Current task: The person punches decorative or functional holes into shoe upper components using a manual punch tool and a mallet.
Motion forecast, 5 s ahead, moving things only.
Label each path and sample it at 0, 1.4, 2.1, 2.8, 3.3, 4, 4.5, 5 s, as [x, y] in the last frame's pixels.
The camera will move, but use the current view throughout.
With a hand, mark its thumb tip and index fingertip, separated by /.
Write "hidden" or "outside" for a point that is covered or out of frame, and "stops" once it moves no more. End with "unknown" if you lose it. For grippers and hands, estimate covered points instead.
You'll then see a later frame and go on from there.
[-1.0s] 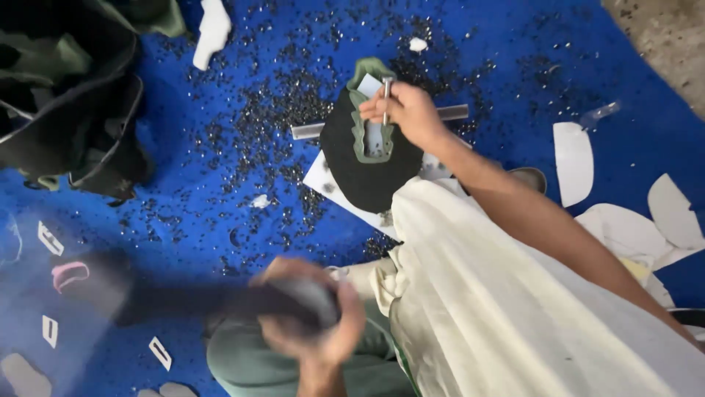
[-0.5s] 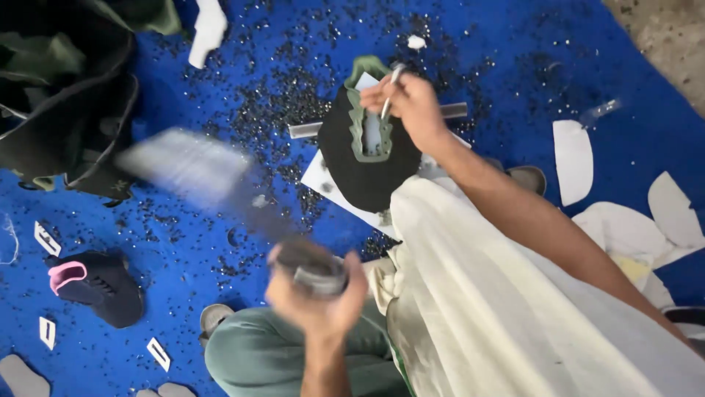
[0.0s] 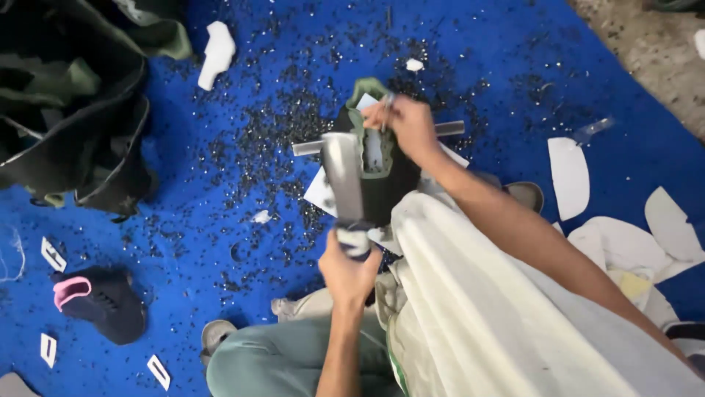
flat metal bar mallet with wrapped handle: [346, 190] [343, 199] [271, 234] [285, 375] [253, 377] [390, 288] [390, 288] hidden
metal hole punch: [387, 112] hidden [359, 110] [353, 105] [362, 87] [469, 114] hidden hidden
left hand: [374, 237]/[350, 225] [361, 252]/[339, 246] [353, 267]/[319, 266] [356, 278]/[320, 274] [351, 288]/[317, 293] [320, 235]/[293, 218] outside [420, 218]/[387, 175]
right hand: [377, 108]/[370, 108] [349, 159]/[337, 153] [350, 111]/[345, 116] [348, 105]/[341, 108] [353, 86]/[350, 92] [465, 113]/[452, 105] outside [541, 104]/[538, 121]

